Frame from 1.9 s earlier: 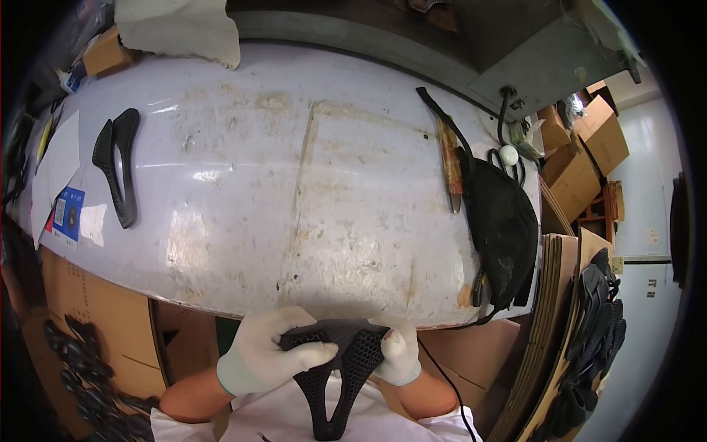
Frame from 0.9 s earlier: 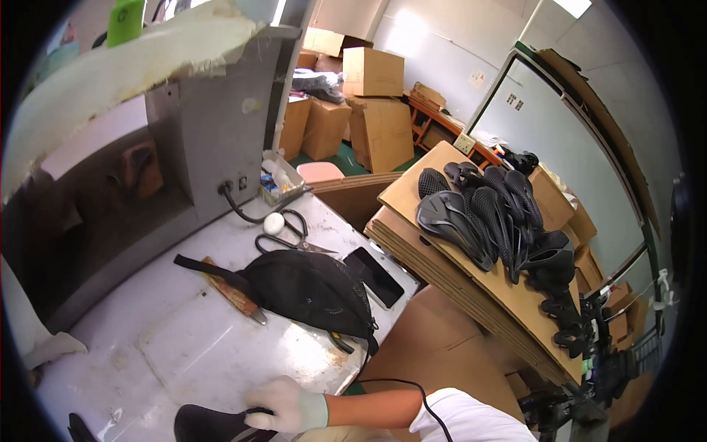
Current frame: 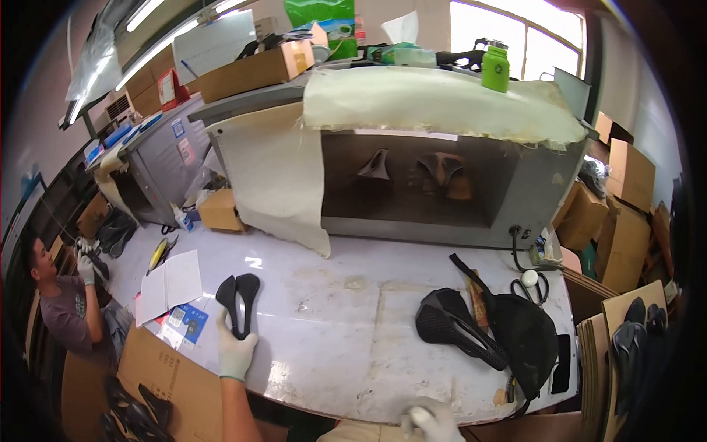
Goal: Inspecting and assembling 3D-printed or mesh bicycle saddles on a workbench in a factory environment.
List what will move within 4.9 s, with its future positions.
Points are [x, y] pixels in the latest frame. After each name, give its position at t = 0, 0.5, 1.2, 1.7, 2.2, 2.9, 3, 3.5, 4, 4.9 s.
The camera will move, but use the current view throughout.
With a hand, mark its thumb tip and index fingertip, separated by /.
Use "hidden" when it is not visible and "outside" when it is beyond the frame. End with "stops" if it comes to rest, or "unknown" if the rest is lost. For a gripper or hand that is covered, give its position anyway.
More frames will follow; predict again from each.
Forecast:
black forked mesh saddle pad: [239, 301] [375, 357] [407, 336] [449, 184] [437, 174] stops
black forked mesh saddle pad: [451, 175] [451, 175] [431, 181] [349, 336] [349, 336] [349, 336] [349, 336] [349, 336] [349, 336] [338, 340]
black saddle shell with rails: [376, 167] [376, 167] [376, 167] [376, 167] [376, 167] [386, 268] [391, 290] [404, 340] [449, 366] [403, 396]
black saddle shell with rails: [157, 407] [157, 407] [157, 407] [157, 407] [157, 407] [157, 407] [157, 407] [156, 401] [337, 303] [381, 177]
left hand: [249, 335]/[223, 308] [329, 325]/[330, 306] [437, 190]/[421, 165] [325, 383]/[298, 353] [324, 377]/[305, 355] [296, 381]/[285, 366] [256, 398]/[247, 388] [158, 414]/[164, 413] [303, 333]/[311, 319] [317, 359]/[328, 352]
right hand: [412, 408]/[396, 414] [407, 393]/[400, 391] [475, 384]/[465, 380] [477, 199]/[465, 206] [435, 191]/[429, 188] [417, 283]/[402, 281] [419, 308]/[403, 305] [432, 375]/[433, 357] [446, 408]/[456, 387] outside

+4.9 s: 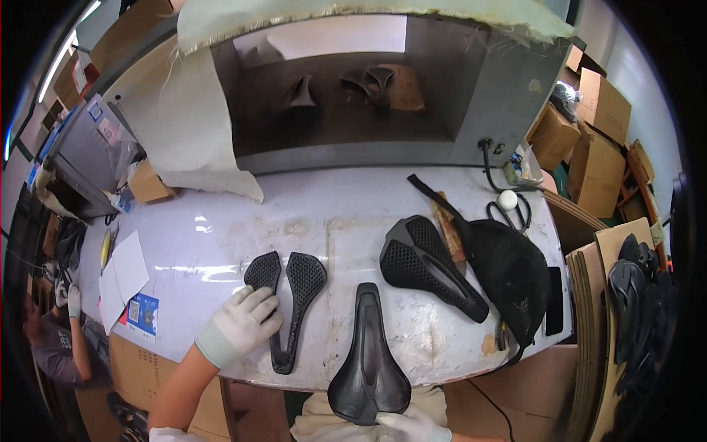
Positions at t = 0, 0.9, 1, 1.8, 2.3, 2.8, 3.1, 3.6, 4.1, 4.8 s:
black forked mesh saddle pad: [287, 298] [360, 363] [360, 364] [363, 369] [365, 374] [368, 377] [371, 379] [376, 379] [381, 381] [363, 385]
black saddle shell with rails: [369, 362] [355, 344] [354, 344] [357, 349] [357, 356] [361, 360] [356, 373] [360, 373] stops
left hand: [267, 328]/[276, 317] [346, 369]/[341, 325] [344, 368]/[341, 326] [352, 378]/[347, 337] [352, 376]/[343, 335] [352, 353]/[356, 316] [351, 351]/[356, 316] [353, 350]/[359, 316] [359, 351]/[362, 319] [332, 437]/[342, 395]
right hand: [379, 420]/[363, 417] [382, 373]/[381, 332] [381, 371]/[380, 333] [374, 383]/[376, 339] [375, 378]/[379, 341] [392, 425]/[377, 385] [406, 440]/[387, 415] [409, 438]/[388, 411] [394, 435]/[379, 416] [397, 417]/[383, 405]

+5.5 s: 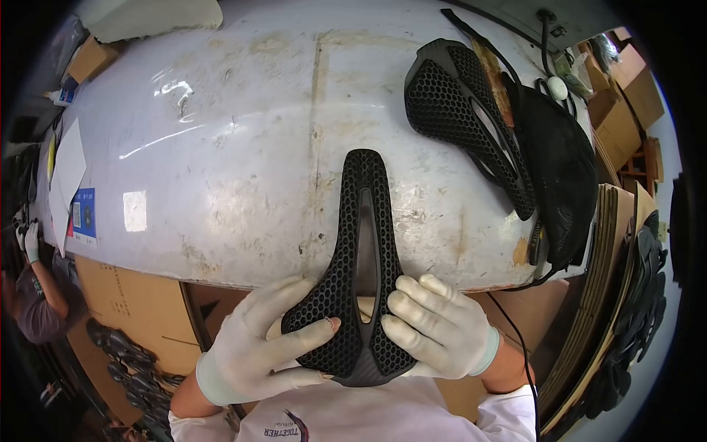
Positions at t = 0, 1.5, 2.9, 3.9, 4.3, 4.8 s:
black forked mesh saddle pad: [357, 278] [356, 276] [343, 365] [321, 398] [319, 390] [290, 366]
black saddle shell with rails: [366, 287] [360, 285] [342, 342] [322, 351] [316, 340] [276, 343]
left hand: [326, 380]/[332, 324] [321, 287]/[310, 225] [341, 373]/[342, 340] [325, 378]/[318, 363] [324, 377]/[319, 354] [318, 371]/[332, 361]
right hand: [405, 336]/[389, 318] [402, 344]/[384, 320] [352, 405]/[362, 342] [322, 436]/[345, 384] [314, 419]/[345, 384] [328, 409]/[363, 375]

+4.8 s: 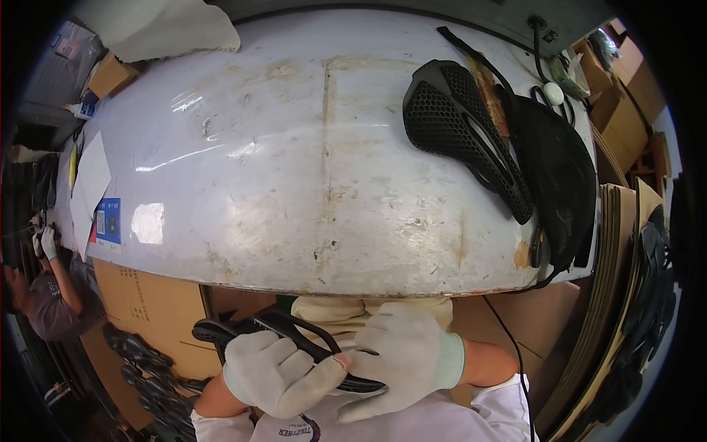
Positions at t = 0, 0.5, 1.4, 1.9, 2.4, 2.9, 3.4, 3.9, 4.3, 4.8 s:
black forked mesh saddle pad: [304, 359] [280, 353] [320, 347] [343, 351] [355, 352] [339, 343] [331, 343] [324, 341] [334, 321] [356, 322]
black saddle shell with rails: [293, 337] [281, 337] [323, 329] [341, 333] [354, 333] [344, 310] [341, 309] [336, 308] [345, 299] [360, 296]
left hand: [329, 364]/[342, 354] [332, 369]/[332, 372] [215, 378]/[268, 325] [252, 365]/[286, 336] [263, 355]/[301, 332] [321, 372]/[306, 328] [302, 378]/[298, 328] [275, 359]/[286, 323] [242, 338]/[264, 309] [275, 376]/[281, 328]
right hand: [337, 401]/[371, 369] [334, 387]/[370, 363] [430, 343]/[431, 324] [456, 362]/[452, 328] [430, 381]/[447, 340] [372, 344]/[399, 303] [371, 343]/[401, 308] [380, 350]/[396, 314] [390, 339]/[404, 288] [401, 318]/[437, 260]

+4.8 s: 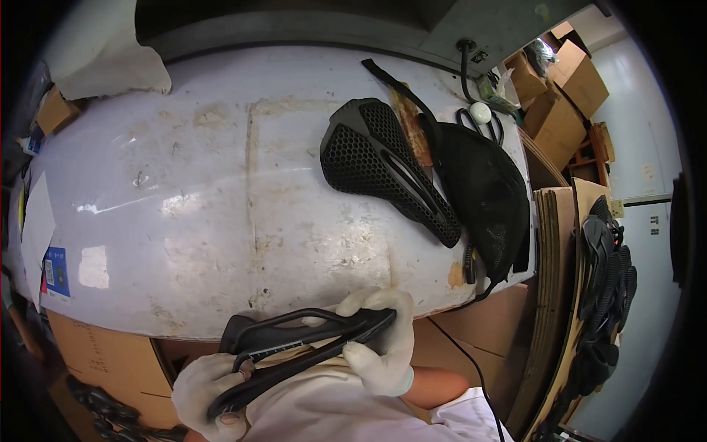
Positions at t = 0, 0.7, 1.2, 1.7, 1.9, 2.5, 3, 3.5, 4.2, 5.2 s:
black forked mesh saddle pad: [298, 365] [298, 362] [293, 370] [291, 379] [290, 380] [282, 383] [278, 387] [271, 393] [268, 392] [266, 382]
black saddle shell with rails: [298, 340] [298, 338] [297, 344] [296, 352] [297, 352] [286, 352] [277, 353] [268, 359] [265, 359] [267, 351]
left hand: [234, 423]/[231, 376] [233, 425]/[232, 380] [216, 418]/[223, 376] [216, 419]/[228, 378] [217, 419]/[230, 378] [243, 418]/[240, 373] [266, 428]/[252, 374] [251, 411]/[241, 390] [257, 407]/[238, 385] [269, 398]/[225, 377]
right hand: [342, 354]/[367, 296] [331, 354]/[375, 283] [365, 348]/[358, 317] [348, 377]/[350, 344] [344, 386]/[344, 335] [332, 385]/[324, 332] [293, 391]/[327, 348] [294, 400]/[340, 366] [283, 399]/[334, 363] [305, 364]/[321, 340]

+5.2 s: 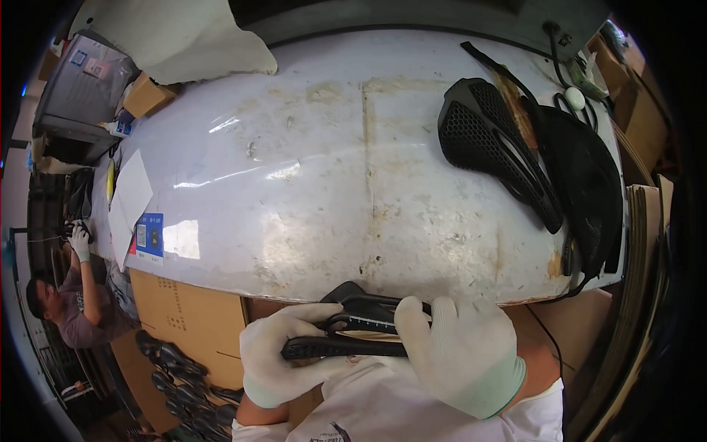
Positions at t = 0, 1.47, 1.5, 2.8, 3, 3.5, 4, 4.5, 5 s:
black forked mesh saddle pad: [359, 348] [374, 277] [376, 278] [353, 266] stops
black saddle shell with rails: [368, 317] [379, 300] [381, 301] [359, 286] [355, 286] [355, 284] [353, 283] [359, 283] [362, 275]
left hand: [358, 365]/[318, 340] [396, 371]/[356, 259] [395, 370]/[347, 257] [398, 356]/[310, 241] [407, 352]/[304, 246] [388, 356]/[304, 244] [400, 355]/[303, 256] [393, 365]/[314, 261] [379, 351]/[329, 258]
right hand: [402, 334]/[423, 310] [426, 314]/[394, 273] [422, 318]/[391, 277] [440, 319]/[378, 331] [432, 321]/[376, 305] [426, 330]/[376, 303] [417, 338]/[373, 314] [417, 339]/[376, 323] [391, 362]/[374, 319]

